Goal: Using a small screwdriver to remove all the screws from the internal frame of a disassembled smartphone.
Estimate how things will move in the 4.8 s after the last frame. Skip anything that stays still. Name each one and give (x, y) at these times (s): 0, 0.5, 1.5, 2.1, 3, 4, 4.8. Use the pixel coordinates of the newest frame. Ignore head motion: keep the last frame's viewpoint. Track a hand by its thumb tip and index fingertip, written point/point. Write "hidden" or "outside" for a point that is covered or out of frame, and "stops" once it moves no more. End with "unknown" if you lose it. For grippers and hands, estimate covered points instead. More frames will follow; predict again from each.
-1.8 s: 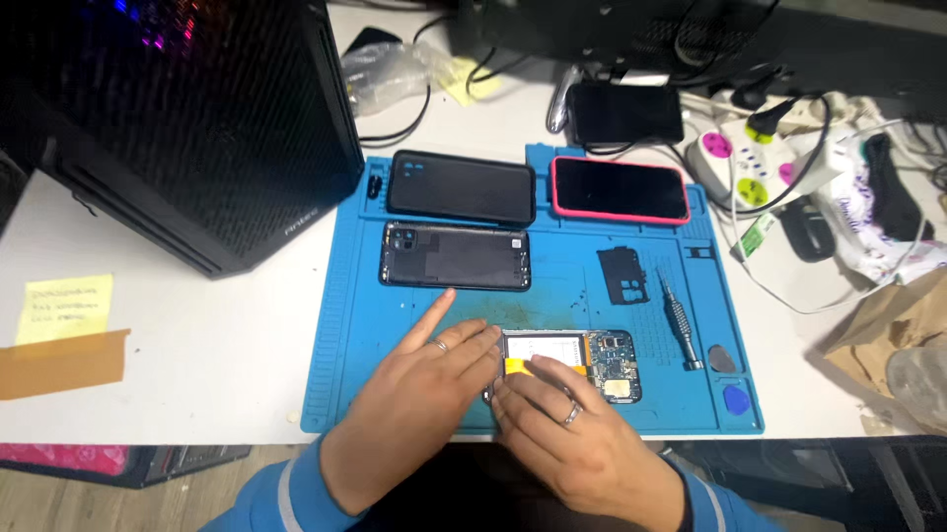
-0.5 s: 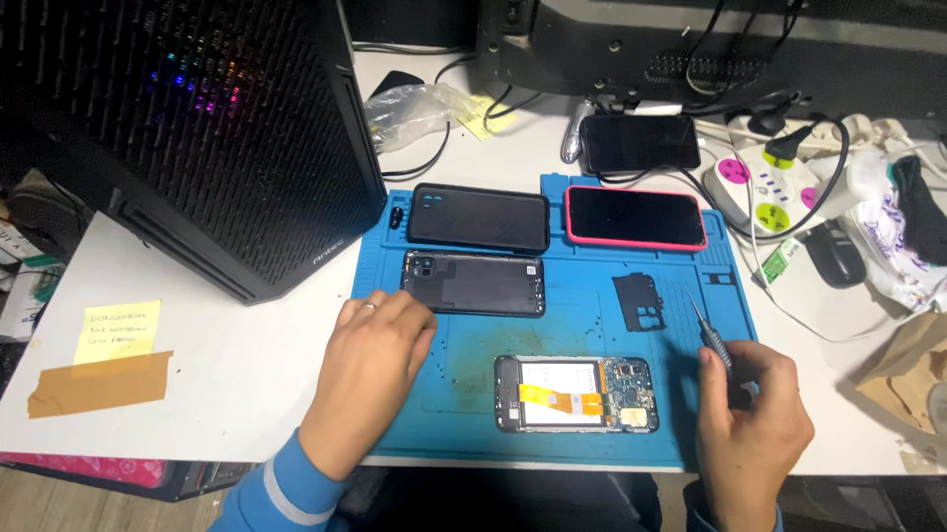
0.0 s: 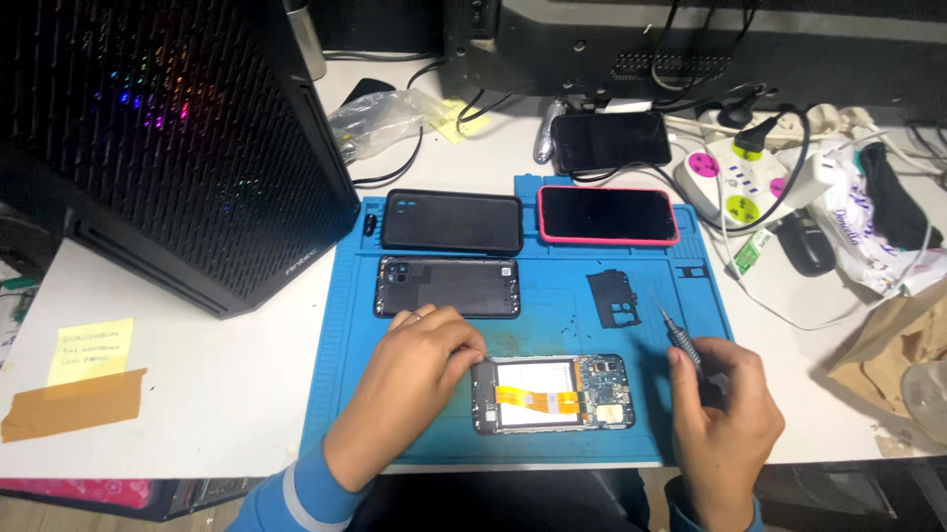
small metal precision screwdriver: (684, 344) (686, 347) (688, 352) (664, 364) (681, 379) (681, 380) (673, 376)
left hand: (477, 354)/(476, 359) (475, 356)/(474, 361) (468, 365)/(478, 361) (394, 353)/(397, 351) (474, 356)/(469, 358) (490, 361)/(492, 362) (465, 366)/(470, 358)
right hand: (681, 353)/(699, 348) (681, 355)/(701, 351) (686, 358)/(708, 353) (664, 369)/(695, 365) (670, 377)/(690, 368) stops

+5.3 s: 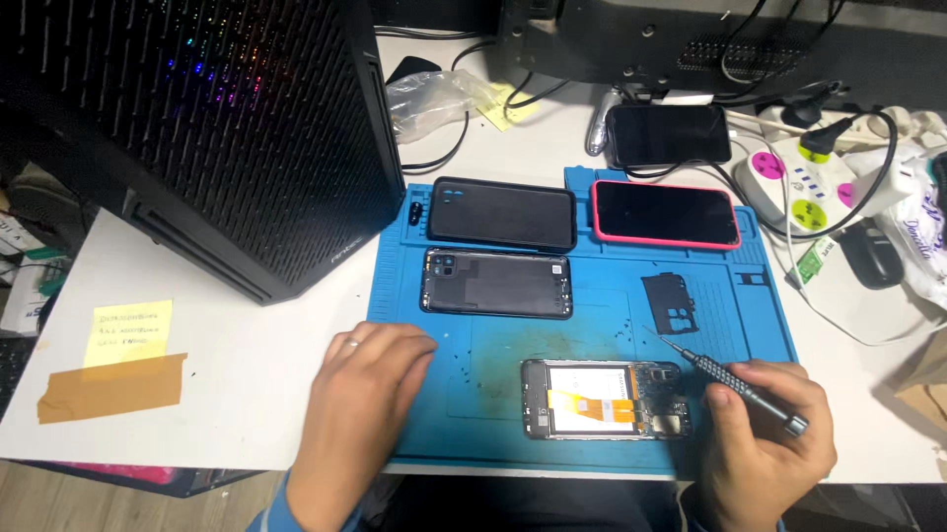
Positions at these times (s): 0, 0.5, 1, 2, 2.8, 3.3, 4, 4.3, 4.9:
small metal precision screwdriver: (732, 384) (733, 384) (737, 389) (739, 391) (674, 380) (576, 356) (567, 361) (555, 364) (567, 362)
left hand: (429, 360)/(433, 350) (453, 345)/(444, 368) (505, 376)/(503, 381) (530, 388)/(537, 383) (524, 446)/(527, 411) stops
right hand: (718, 376)/(744, 371) (720, 382)/(745, 374) (728, 390)/(750, 379) (731, 389)/(750, 382) (689, 387)/(679, 364) (585, 354)/(569, 352) (566, 363)/(561, 355) (572, 364)/(547, 357) (563, 367)/(580, 360)

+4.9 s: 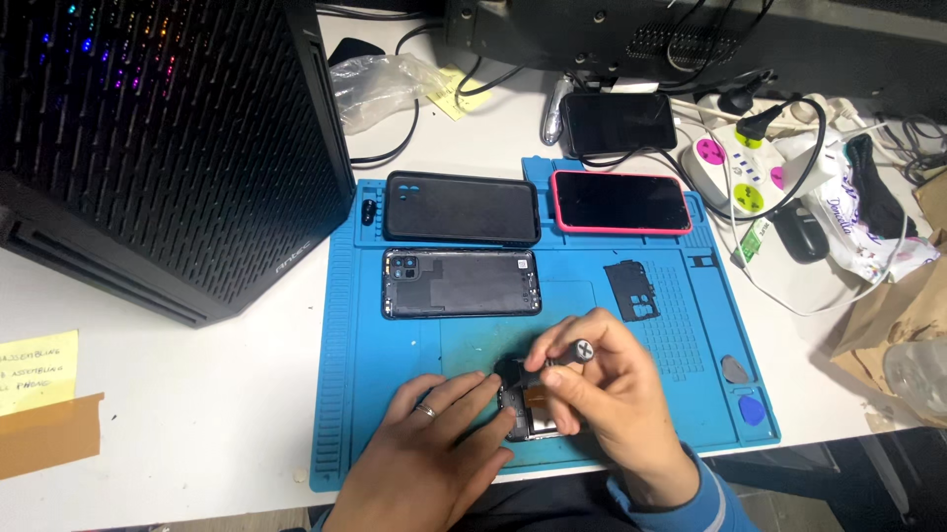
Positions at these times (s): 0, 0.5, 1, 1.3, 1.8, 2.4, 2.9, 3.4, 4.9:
small metal precision screwdriver: (549, 365) (538, 376) (543, 377) (543, 380) (548, 375) (544, 381) (547, 377) (552, 357) (550, 339)
right hand: (546, 371)/(562, 362) (555, 374)/(537, 365) (545, 379)/(563, 373) (545, 386)/(557, 376) (550, 379)/(557, 365) (548, 387)/(547, 376) (538, 387)/(555, 372) (558, 361)/(558, 346) (548, 340)/(549, 332)

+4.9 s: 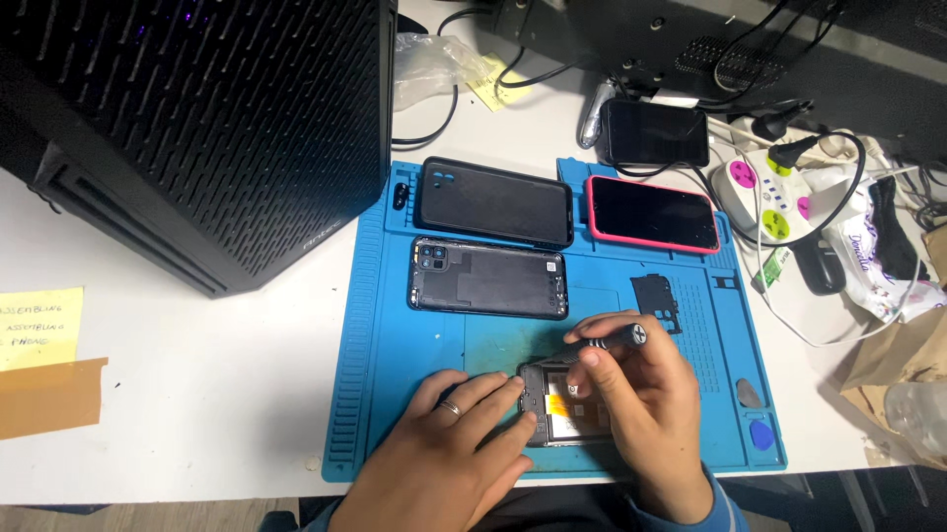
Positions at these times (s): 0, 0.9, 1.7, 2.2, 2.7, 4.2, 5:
small metal precision screwdriver: (587, 347) (585, 348) (574, 348) (567, 348) (581, 344) (577, 344) (605, 332)
right hand: (587, 348)/(587, 340) (584, 354)/(579, 338) (566, 347)/(579, 339) (581, 350)/(570, 343) (573, 343)/(596, 341) (595, 343)/(574, 340) (600, 328)/(607, 323)

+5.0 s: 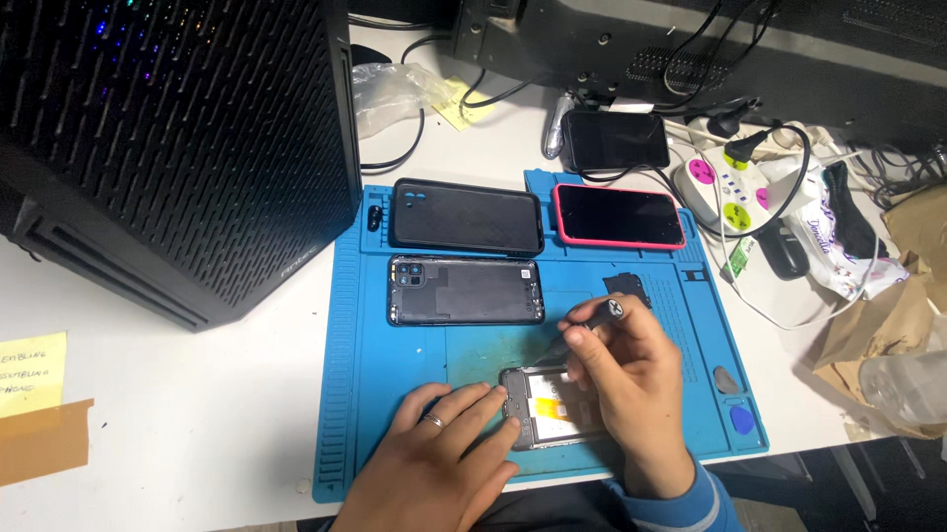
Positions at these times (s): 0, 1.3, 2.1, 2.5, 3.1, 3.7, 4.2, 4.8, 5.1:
small metal precision screwdriver: (577, 332) (558, 349) (558, 353) (559, 358) (561, 351) (570, 349) (580, 349) (641, 342) (697, 366)
left hand: (510, 476)/(513, 429) (511, 476)/(514, 428) (510, 480)/(514, 431) (510, 475)/(512, 430) (511, 477)/(513, 432) (510, 474)/(511, 431) (508, 474)/(514, 429) (450, 424)/(468, 422) (416, 401)/(415, 369)
right hand: (572, 329)/(579, 324) (567, 350)/(566, 328) (566, 357)/(574, 357) (561, 358)/(580, 359) (576, 352)/(564, 329) (563, 353)/(591, 352) (570, 352)/(575, 324) (634, 345)/(653, 338) (693, 363)/(708, 363)

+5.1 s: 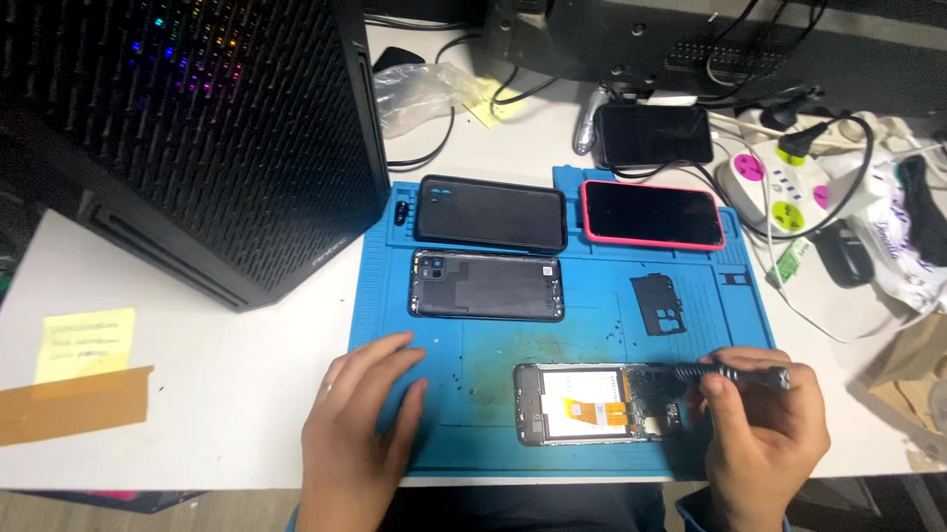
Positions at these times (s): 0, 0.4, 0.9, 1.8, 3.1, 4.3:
small metal precision screwdriver: (716, 374) (706, 383) (712, 392) (712, 398) (713, 392) (595, 365)
left hand: (422, 388)/(423, 357) (456, 365)/(453, 361) (458, 356)/(464, 354) (533, 399)/(536, 393) (550, 472)/(544, 457) (549, 469)/(532, 446)
right hand: (712, 370)/(729, 371) (704, 383)/(723, 381) (712, 394)/(728, 390) (709, 399)/(722, 394) (715, 399)/(725, 384) (593, 375)/(602, 360)

